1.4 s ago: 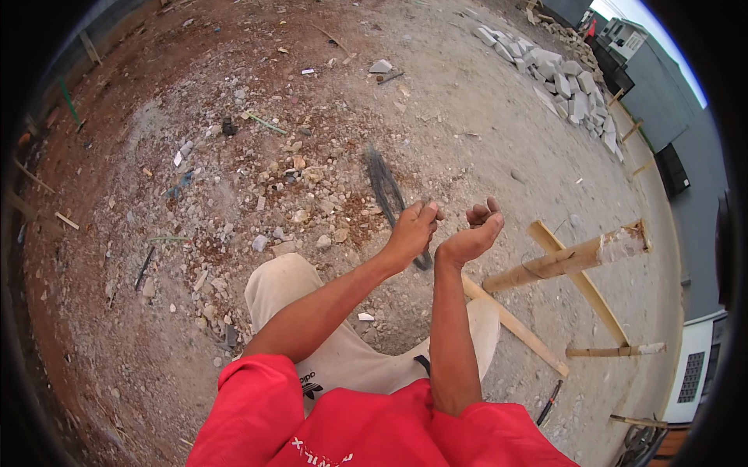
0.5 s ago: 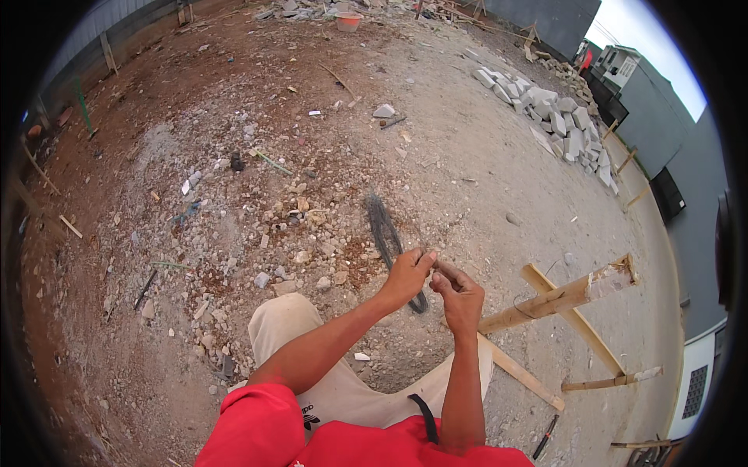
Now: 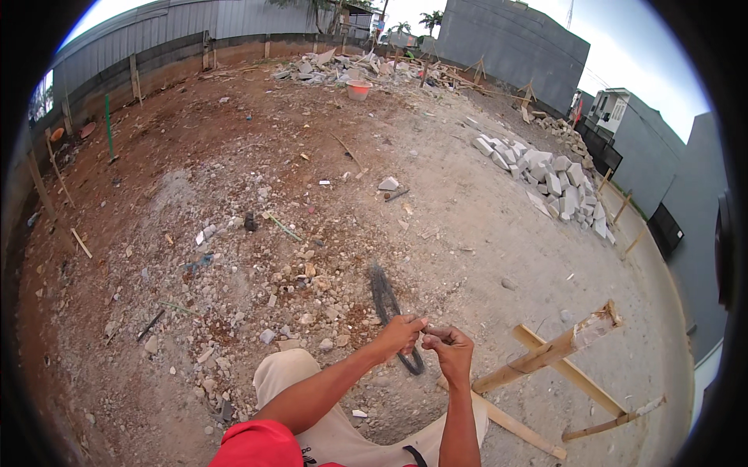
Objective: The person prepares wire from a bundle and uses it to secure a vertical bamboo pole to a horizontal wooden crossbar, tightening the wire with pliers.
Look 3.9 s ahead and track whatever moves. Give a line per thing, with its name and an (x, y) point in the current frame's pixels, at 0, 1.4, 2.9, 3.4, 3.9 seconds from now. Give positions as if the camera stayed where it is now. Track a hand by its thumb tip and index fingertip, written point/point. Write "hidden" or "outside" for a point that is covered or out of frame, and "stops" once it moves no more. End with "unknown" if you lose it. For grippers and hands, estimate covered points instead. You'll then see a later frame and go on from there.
thin twisted length of tie wire: (423, 329) (430, 335) (420, 334) (416, 341) (415, 342)
left hand: (426, 319)/(422, 329) (428, 323)/(438, 332) (427, 328)/(426, 327) stops
right hand: (429, 336)/(431, 330) (433, 334)/(430, 337) (421, 349)/(424, 340) (422, 353)/(421, 344) (416, 354)/(419, 346)

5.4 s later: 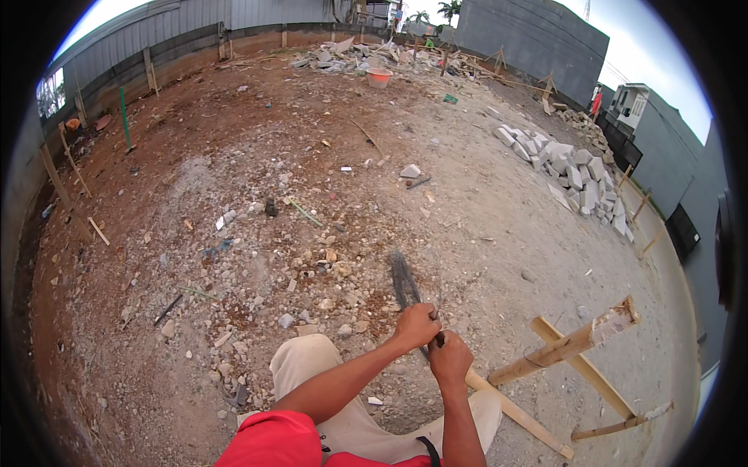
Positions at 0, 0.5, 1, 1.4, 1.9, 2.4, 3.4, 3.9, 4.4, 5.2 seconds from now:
thin twisted length of tie wire: (437, 325) (442, 321) (446, 319) (443, 322) (446, 319) (449, 313) (447, 322) (447, 311) (446, 317) (443, 322)
left hand: (437, 321)/(431, 320) (441, 327)/(436, 323) (439, 327)/(438, 323) (445, 320)/(442, 322) (452, 317)/(444, 320) (451, 309)/(448, 309) (450, 314)/(447, 314) (450, 306)/(448, 306) (448, 309)/(447, 309) (449, 313)/(445, 318)
right hand: (432, 337)/(440, 340) (438, 336)/(442, 341) (439, 338)/(439, 345) (449, 337)/(450, 332) (447, 338)/(448, 335) (456, 325)/(450, 326) (446, 335)/(436, 339) (449, 326)/(457, 321) (449, 330)/(447, 335) (446, 333)/(447, 337)

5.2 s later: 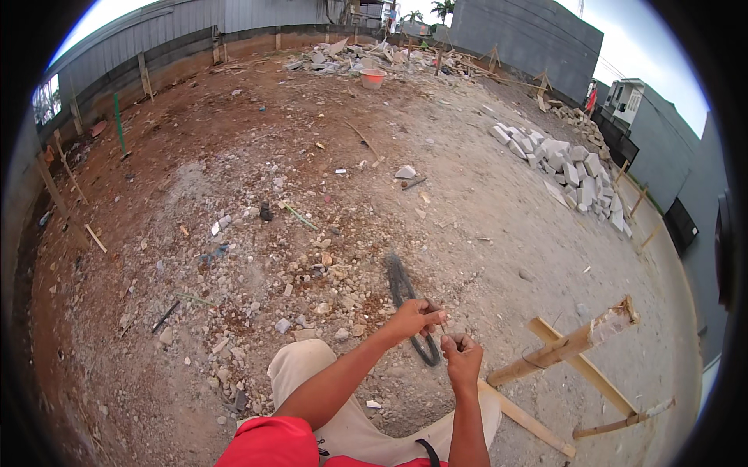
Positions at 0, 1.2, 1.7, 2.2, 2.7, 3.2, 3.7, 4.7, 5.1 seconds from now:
thin twisted length of tie wire: (439, 325) (413, 344) (409, 322) (390, 335) (379, 343) (384, 338) (381, 335) (390, 349) (402, 349)
left hand: (445, 316)/(442, 321) (407, 295)/(409, 301) (365, 263)/(378, 269) (334, 254)/(346, 259) (315, 247)/(328, 251) (308, 243)/(317, 246) (305, 240)/(310, 242) (295, 243)/(301, 243) (285, 245)/(292, 244)
right hand: (443, 336)/(444, 340) (422, 382)/(417, 383) (454, 366)/(449, 364) (425, 411)/(413, 412) (431, 418)/(429, 418) (449, 404)/(445, 402) (465, 416)/(466, 415) (500, 462)/(498, 457) (531, 450)/(531, 447)

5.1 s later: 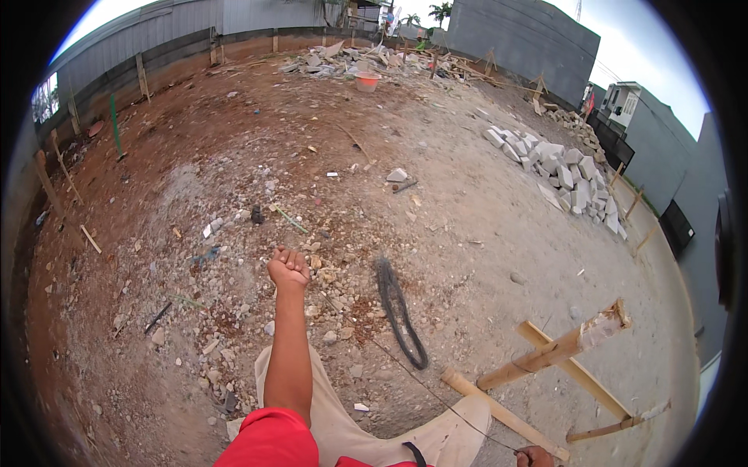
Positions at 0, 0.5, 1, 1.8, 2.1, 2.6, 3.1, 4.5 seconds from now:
thin twisted length of tie wire: (386, 353) (372, 355) (362, 359) (408, 353) (393, 368) (372, 381) (387, 365) (546, 389)
left hand: (273, 248)/(280, 246) (262, 248)/(268, 247) (257, 247)/(264, 248) (269, 244)/(272, 241) (271, 245)/(275, 242) (275, 244)/(279, 241) (279, 231)/(283, 228) (548, 264)/(550, 254)
right hand: (519, 456)/(520, 453) (527, 461)/(529, 455) outside outside outside outside outside (546, 448)/(535, 441)

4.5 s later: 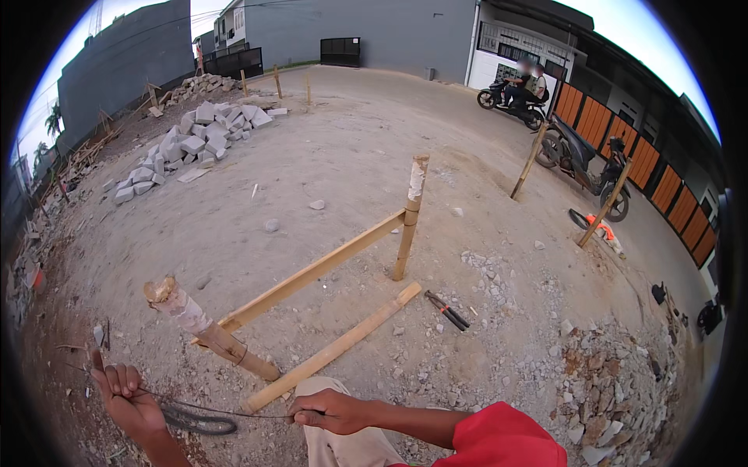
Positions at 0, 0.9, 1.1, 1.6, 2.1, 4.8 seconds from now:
thin twisted length of tie wire: (205, 409) (123, 400) (140, 375) (131, 403) (248, 398) hidden
left hand: (91, 374)/(93, 353) (47, 343)/(48, 329) (63, 327)/(65, 313) (49, 341)/(48, 319) (181, 379)/(229, 357) (206, 355)/(187, 337)
right hand: (296, 411)/(291, 409) (227, 440)/(241, 448) (239, 421)/(250, 429) (265, 466)/(271, 463) (300, 455)/(299, 445) unknown

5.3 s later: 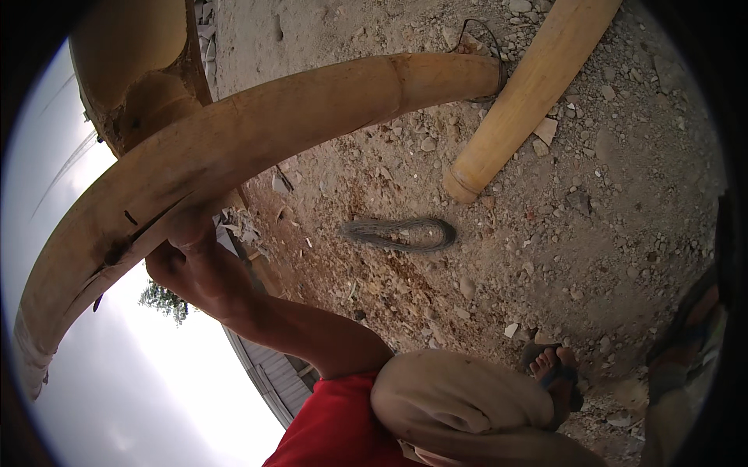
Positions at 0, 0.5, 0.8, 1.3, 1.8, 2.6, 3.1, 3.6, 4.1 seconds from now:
thin twisted length of tie wire: hidden hidden hidden hidden hidden (282, 1) (329, 27) (267, 60) (249, 110)
left hand: (165, 209)/(159, 184) (254, 175)/(227, 171) (246, 165)/(217, 145) (243, 136)/(224, 113) (230, 130)/(240, 111) (240, 175)/(164, 129) (233, 178)/(179, 130) (235, 175)/(202, 127) (224, 170)/(210, 130)

